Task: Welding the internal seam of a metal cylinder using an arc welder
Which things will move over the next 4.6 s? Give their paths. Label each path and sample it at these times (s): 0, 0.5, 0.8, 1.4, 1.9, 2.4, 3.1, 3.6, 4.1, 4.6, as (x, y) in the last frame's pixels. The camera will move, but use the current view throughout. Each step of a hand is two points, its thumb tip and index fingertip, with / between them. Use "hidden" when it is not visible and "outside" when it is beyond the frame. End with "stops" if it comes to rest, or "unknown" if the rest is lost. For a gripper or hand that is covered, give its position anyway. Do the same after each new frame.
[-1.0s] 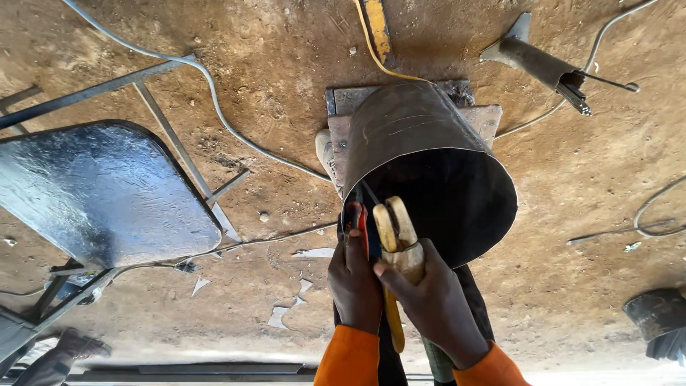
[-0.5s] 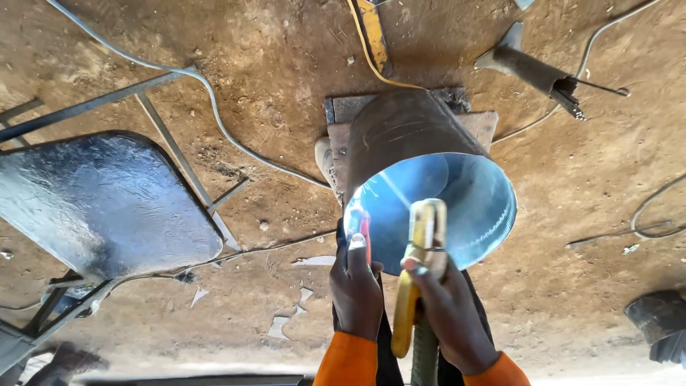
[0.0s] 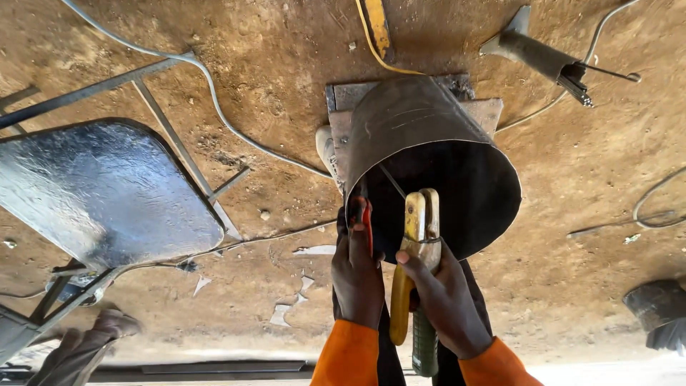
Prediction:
yellow electrode holder with welding rod: (418, 266) (416, 263) (416, 265) (421, 266) (426, 266) (478, 338) outside (467, 292) (463, 232) (434, 290)
red-handled pliers: (361, 218) (363, 218) (361, 219) (361, 225) (366, 219) (376, 230) (396, 347) (425, 54) (520, 61) hidden
left hand: (356, 228)/(361, 206) (356, 228)/(367, 216) (355, 228)/(367, 214) (356, 239)/(370, 224) (358, 229)/(377, 224) (374, 239)/(386, 236) outside/(381, 348) (434, 85)/(404, 83) (544, 74)/(544, 30) (502, 159)/(480, 147)
right hand: (400, 252)/(403, 250) (397, 246)/(398, 244) (399, 248)/(400, 247) (411, 248)/(414, 251) (414, 250)/(413, 248) (472, 332)/(463, 315) outside (479, 282)/(472, 283) (488, 237)/(470, 236) (455, 307)/(440, 291)

